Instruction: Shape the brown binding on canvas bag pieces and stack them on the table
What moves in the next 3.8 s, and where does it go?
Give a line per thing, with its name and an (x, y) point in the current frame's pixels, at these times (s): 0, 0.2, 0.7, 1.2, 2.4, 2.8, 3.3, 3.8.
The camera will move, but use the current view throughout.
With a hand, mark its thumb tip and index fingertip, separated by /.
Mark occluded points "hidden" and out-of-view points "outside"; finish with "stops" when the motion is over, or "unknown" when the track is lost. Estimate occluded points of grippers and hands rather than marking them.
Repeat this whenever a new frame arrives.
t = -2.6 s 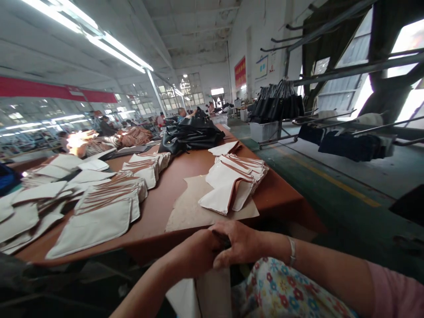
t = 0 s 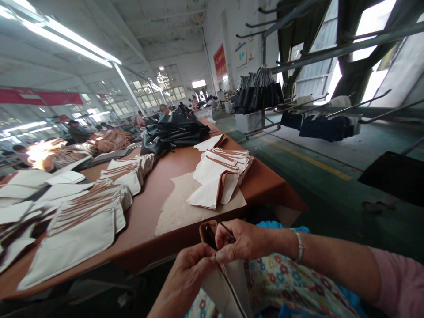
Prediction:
cream canvas pouch with brown binding: (224, 283) (225, 284) (228, 287) (225, 288) (230, 289) (231, 291) (232, 301) (242, 301)
thin dark metal tool: (227, 230) (222, 231) (224, 237) hidden (238, 239) (236, 222) (238, 247) (240, 278)
left hand: (219, 258)/(220, 269) (219, 257)/(219, 268) (222, 258)/(220, 271) (215, 256)/(217, 272) (223, 267)/(220, 284) (220, 271)/(220, 279) (223, 278)/(221, 288) (232, 287)/(230, 288)
right hand: (218, 265)/(221, 250) (224, 261)/(224, 258) (227, 253)/(226, 256) (232, 266)/(224, 268) (226, 268)/(230, 268) (226, 243)/(229, 260) (248, 234)/(243, 256) (254, 286)/outside

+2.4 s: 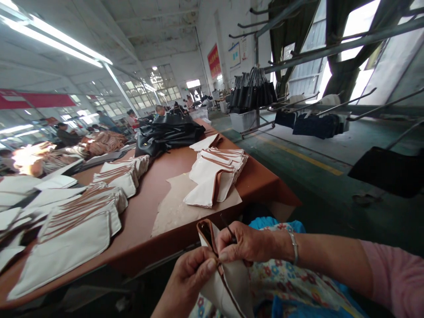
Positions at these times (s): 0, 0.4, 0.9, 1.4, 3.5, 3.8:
cream canvas pouch with brown binding: (224, 281) (226, 283) (233, 296) (251, 294) outside (255, 311)
thin dark metal tool: (232, 234) (229, 218) (231, 241) (233, 270) (250, 266) (270, 263)
left hand: (217, 261)/(215, 277) (214, 264)/(215, 273) (218, 270)/(216, 281) (225, 278)/(224, 279) (238, 315)/outside (256, 266)/(262, 273)
right hand: (220, 262)/(225, 262) (219, 237)/(223, 254) (240, 228)/(236, 249) (246, 276)/(263, 311) (246, 301)/(236, 282) (266, 287)/(254, 269)

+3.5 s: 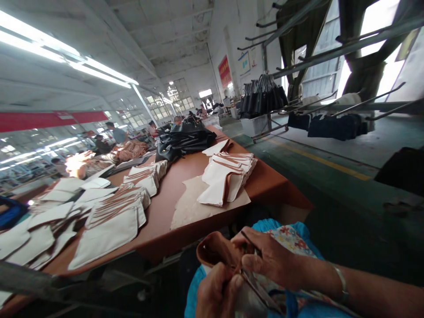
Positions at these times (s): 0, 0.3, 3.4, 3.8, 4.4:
cream canvas pouch with brown binding: (237, 278) (251, 278) (214, 144) stops
cream canvas pouch with brown binding: (221, 189) (221, 189) (211, 233) (214, 242) (227, 253)
thin dark metal tool: (250, 241) (270, 246) (219, 176) (221, 191) (227, 228)
left hand: (239, 276)/(232, 295) (257, 247)/(261, 251) (212, 212)/(210, 219) (214, 214)/(213, 225) (217, 220)/(217, 232)
right hand: (245, 262)/(239, 253) (265, 264)/(256, 251) (219, 189)/(211, 185) unknown

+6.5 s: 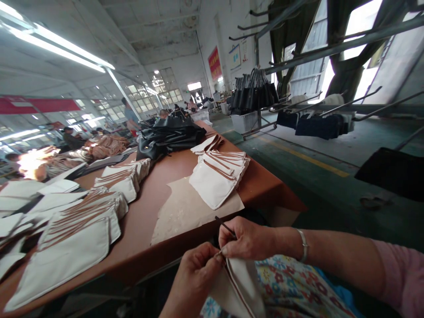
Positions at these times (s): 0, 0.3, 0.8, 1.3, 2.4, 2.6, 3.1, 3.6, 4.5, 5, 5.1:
cream canvas pouch with brown binding: (237, 285) (232, 288) (233, 294) (240, 291) (237, 293) (233, 293) (233, 277) (217, 287) (222, 275) (226, 279) (226, 280)
thin dark metal tool: (225, 226) (237, 246) (234, 241) (231, 235) (239, 227) (229, 234) (231, 210) (220, 220) (224, 235) (222, 227) (224, 228)
left hand: (226, 254)/(219, 271) (223, 255)/(224, 270) (228, 262)/(225, 279) (229, 262)/(224, 283) (224, 277)/(221, 296) (222, 270)/(223, 285) (212, 266)/(202, 280) (188, 261)/(190, 281) (218, 260)/(221, 276) (214, 254)/(213, 265) (213, 250)/(211, 264)
right hand: (228, 255)/(226, 253) (231, 257)/(229, 260) (236, 268)/(235, 268) (230, 269)/(238, 266) (230, 242)/(232, 269) (225, 278)/(235, 275) (228, 232)/(227, 220) (215, 250)/(217, 246) (220, 268)/(221, 252) (220, 258)/(219, 257) (221, 255)/(220, 257)

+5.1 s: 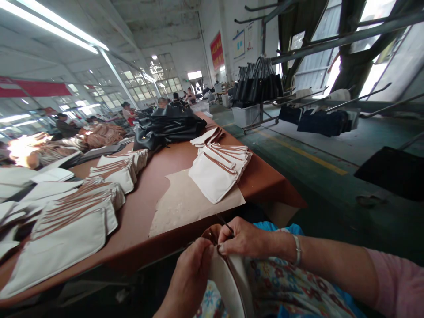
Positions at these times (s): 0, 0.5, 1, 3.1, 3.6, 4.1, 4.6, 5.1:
cream canvas pouch with brown binding: (229, 279) (226, 280) (224, 286) (187, 243) (192, 135) stops
cream canvas pouch with brown binding: (212, 178) (212, 178) (212, 178) (212, 178) (212, 178) (208, 180) (208, 182) (190, 206)
cream canvas pouch with brown binding: hidden hidden hidden hidden hidden hidden (231, 185) (211, 198)
thin dark metal tool: (226, 224) (231, 228) (245, 255) hidden hidden hidden (225, 162) (223, 170)
left hand: (215, 248)/(213, 262) (225, 253)/(221, 267) (219, 254)/(223, 269) unknown
right hand: (223, 253)/(222, 255) (224, 250)/(222, 253) (231, 265)/(223, 267) (194, 254)/(194, 248) (214, 152)/(218, 152) (227, 183)/(226, 182) (222, 173)/(221, 175) (219, 176)/(220, 175)

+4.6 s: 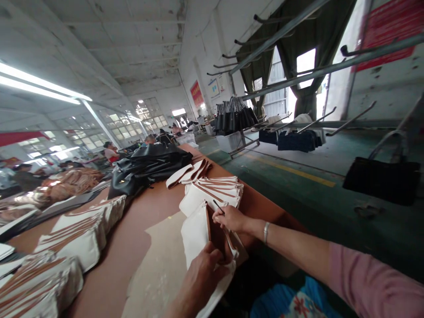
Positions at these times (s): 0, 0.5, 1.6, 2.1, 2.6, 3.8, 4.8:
cream canvas pouch with brown binding: (201, 240) (179, 282) (165, 295) outside hidden outside outside
cream canvas pouch with brown binding: (229, 240) (208, 260) (199, 279) (223, 256) (226, 259) (224, 282) (224, 282)
thin dark metal tool: (218, 207) (217, 216) (215, 238) hidden hidden (234, 316) outside
right hand: (216, 223)/(215, 226) (214, 225)/(215, 223) (215, 254)/(211, 242) (244, 230)/(245, 225) (246, 227)/(246, 221) outside outside

